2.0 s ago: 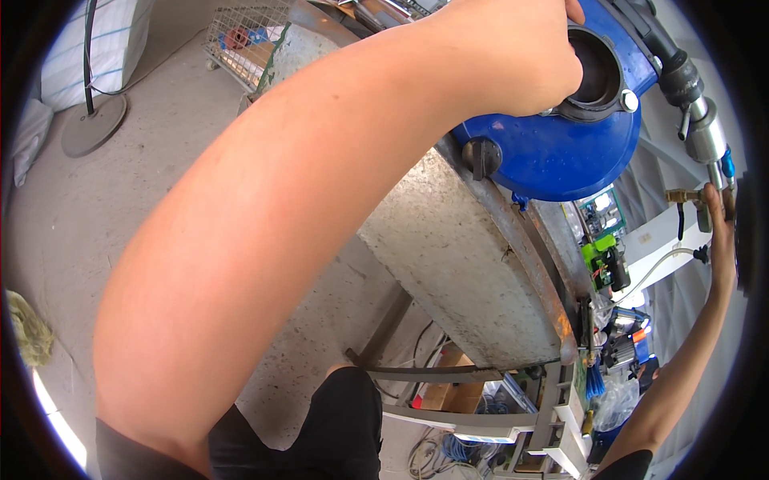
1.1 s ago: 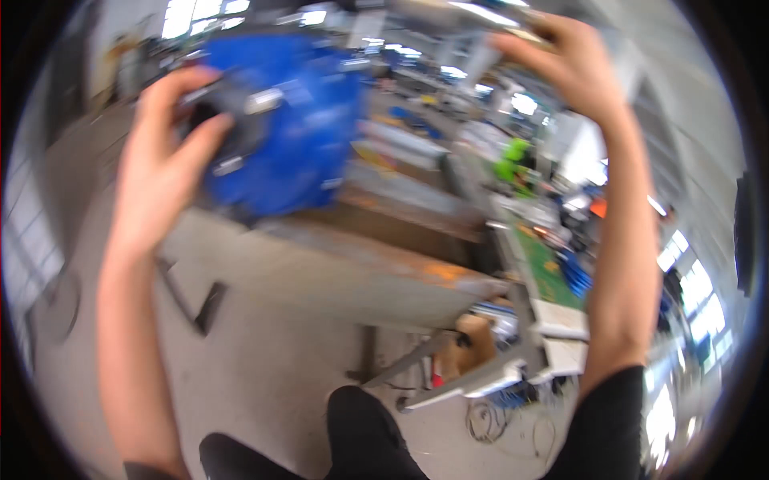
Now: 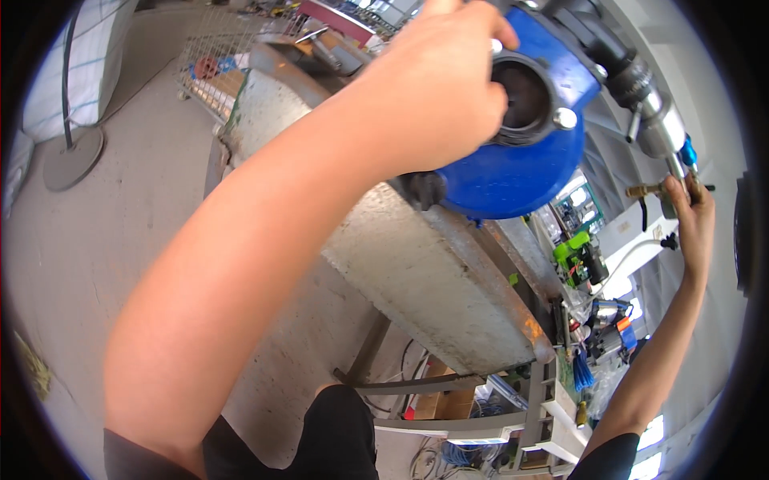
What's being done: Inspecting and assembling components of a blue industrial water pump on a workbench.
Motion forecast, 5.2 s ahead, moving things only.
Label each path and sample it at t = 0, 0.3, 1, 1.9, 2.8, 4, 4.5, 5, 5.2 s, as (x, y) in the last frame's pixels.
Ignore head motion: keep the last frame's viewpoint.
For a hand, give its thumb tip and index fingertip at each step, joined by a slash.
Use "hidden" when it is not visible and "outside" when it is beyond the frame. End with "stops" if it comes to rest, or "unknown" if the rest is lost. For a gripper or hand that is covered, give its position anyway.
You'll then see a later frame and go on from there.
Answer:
black lever on brass valve: (643, 214) (643, 214) (643, 214) (643, 214) (643, 214) (615, 172) (619, 179) (618, 187) (618, 187)
left hand: (494, 89)/(499, 41) (465, 83)/(484, 41) (426, 60)/(438, 22) (490, 82)/(490, 37) (608, 223)/(622, 193) (613, 190)/(606, 163) (611, 195)/(606, 164) (489, 112)/(462, 64) (498, 109)/(467, 64)
right hand: (667, 179)/(670, 186) (657, 179)/(660, 187) (659, 175)/(658, 187) (665, 177)/(674, 173) (654, 168)/(655, 179) (641, 154)/(643, 168) (642, 151)/(645, 161) (651, 161)/(654, 150) (655, 161)/(657, 153)

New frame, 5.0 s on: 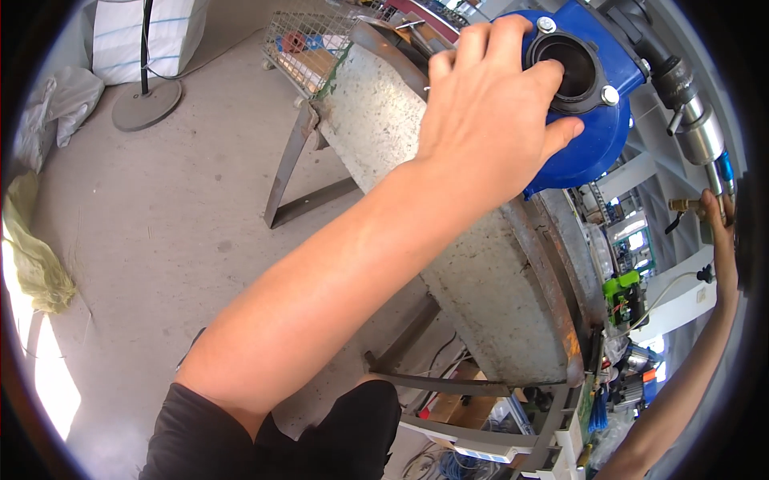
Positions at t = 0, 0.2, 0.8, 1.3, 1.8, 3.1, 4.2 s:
left hand: (569, 118)/(550, 72) (577, 118)/(554, 73) (578, 108)/(555, 62) (571, 121)/(558, 69) (586, 117)/(567, 66) (497, 14)/(520, 17) (472, 4)/(500, 4)
right hand: (707, 205)/(711, 196) (710, 205)/(713, 199) (712, 199)/(718, 201) (710, 198)/(714, 206) (703, 194)/(706, 217) (688, 192)/(693, 214) (691, 201)/(699, 227)

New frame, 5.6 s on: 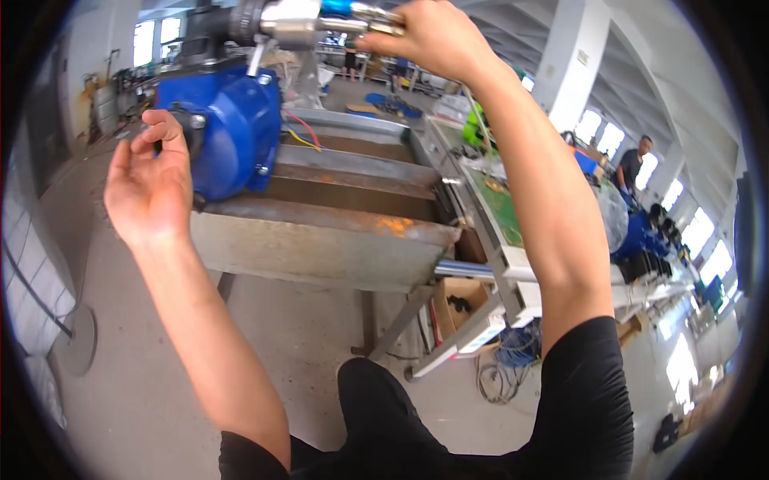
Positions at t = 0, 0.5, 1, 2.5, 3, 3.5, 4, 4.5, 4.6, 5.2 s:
left hand: (126, 142)/(134, 138) (127, 166)/(124, 139) (178, 125)/(162, 108) (160, 127)/(159, 107) (153, 121)/(164, 103) (161, 115)/(167, 97) (173, 120)/(173, 103) (175, 115)/(175, 106) (172, 116)/(179, 103) (173, 111)/(180, 89)
right hand: (355, 52)/(399, 44) (368, 42)/(412, 42) (373, 39)/(419, 43) (358, 49)/(404, 47) (357, 50)/(404, 48) (362, 48)/(407, 44) (370, 46)/(413, 46) stops

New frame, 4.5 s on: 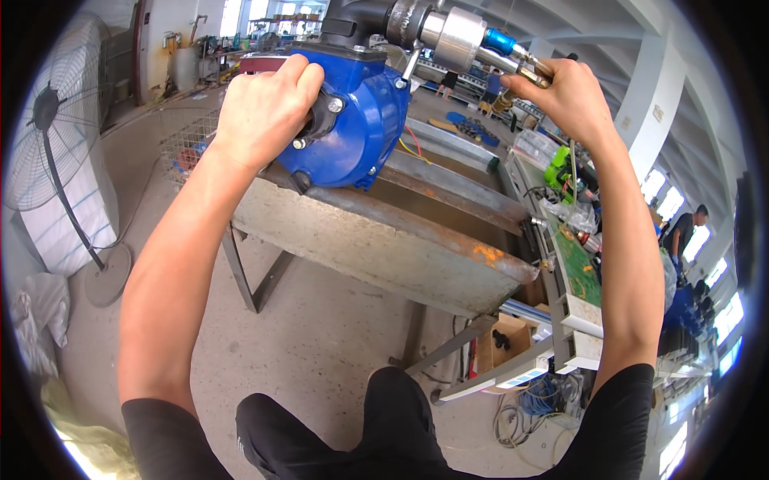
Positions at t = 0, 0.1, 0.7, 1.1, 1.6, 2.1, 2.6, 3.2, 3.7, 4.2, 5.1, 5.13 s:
left hand: (296, 93)/(301, 83) (293, 92)/(305, 81) (295, 88)/(309, 68) (294, 94)/(293, 76) (313, 98)/(307, 75) (325, 99)/(317, 70) (322, 75)/(341, 69) (323, 82)/(325, 76) (312, 85)/(321, 80) (324, 74)/(316, 70) (511, 85)/(511, 98) (519, 94)/(511, 101)
right hand: (505, 81)/(537, 93) (505, 82)/(538, 93) (505, 84)/(539, 93) (506, 82)/(537, 91) (516, 69)/(540, 78) (551, 64)/(568, 71) (549, 71)/(563, 78) (538, 73)/(562, 85) (541, 73)/(560, 80) (523, 74)/(547, 84) (511, 79)/(545, 90) (512, 80)/(546, 91)

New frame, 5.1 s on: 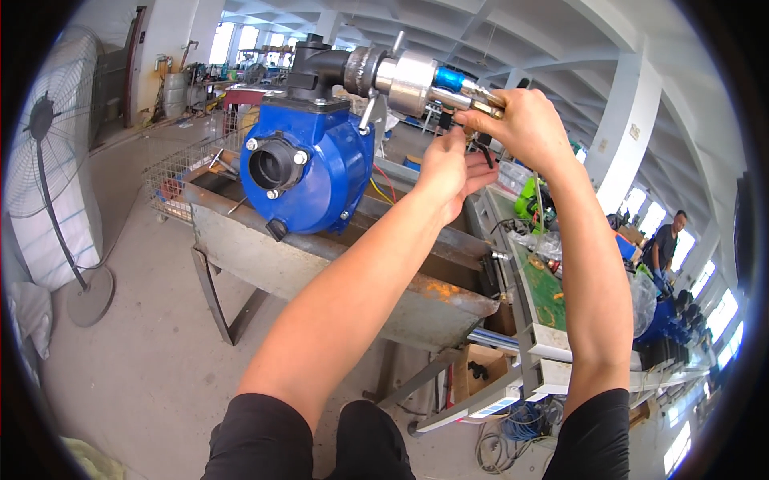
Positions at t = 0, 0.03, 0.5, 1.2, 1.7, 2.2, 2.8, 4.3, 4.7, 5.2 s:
left hand: (464, 124)/(468, 136) (470, 132)/(467, 139) (254, 170)/(273, 130) (278, 149)/(280, 121) (282, 146)/(285, 118) (281, 148)/(279, 121) (296, 137)/(284, 117) (319, 140)/(296, 112) (304, 147)/(291, 109) (297, 162)/(282, 124)
right hand: (461, 119)/(498, 126) (462, 120)/(499, 127) (494, 133)/(502, 107) (537, 116)/(543, 80) (542, 103)/(556, 84) (571, 75)/(558, 90) (557, 66)/(556, 90) (551, 63)/(557, 90) (550, 70)/(557, 98) (534, 75)/(544, 103)

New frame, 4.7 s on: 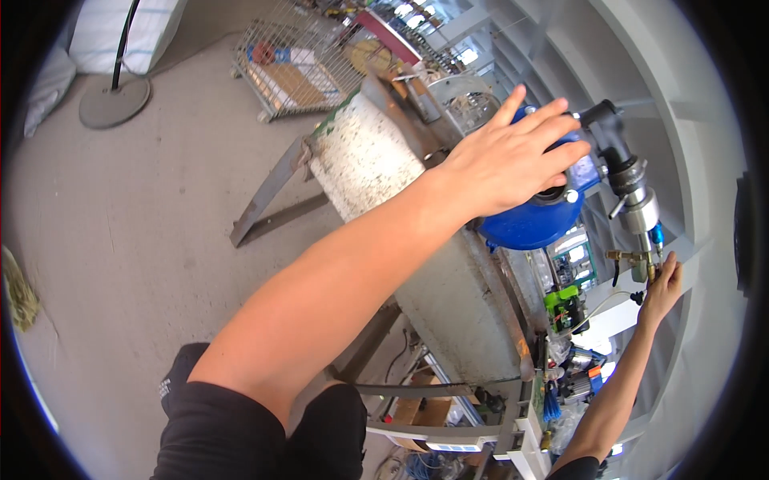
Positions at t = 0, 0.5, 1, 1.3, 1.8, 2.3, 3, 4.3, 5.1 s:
left hand: (563, 183)/(580, 148) (561, 197)/(571, 154) (539, 190)/(561, 169) (532, 199)/(553, 180) (533, 200)/(565, 167) (516, 206)/(529, 183) (515, 191)/(528, 179) (513, 186)/(525, 179) (519, 190)/(524, 175)
right hand: (673, 255)/(661, 272) (665, 250)/(653, 268) (663, 249)/(653, 270) (663, 249)/(652, 269) (662, 248)/(653, 268) (662, 247)/(653, 266) (665, 247)/(653, 263) (667, 248)/(659, 253) (640, 242)/(666, 245)

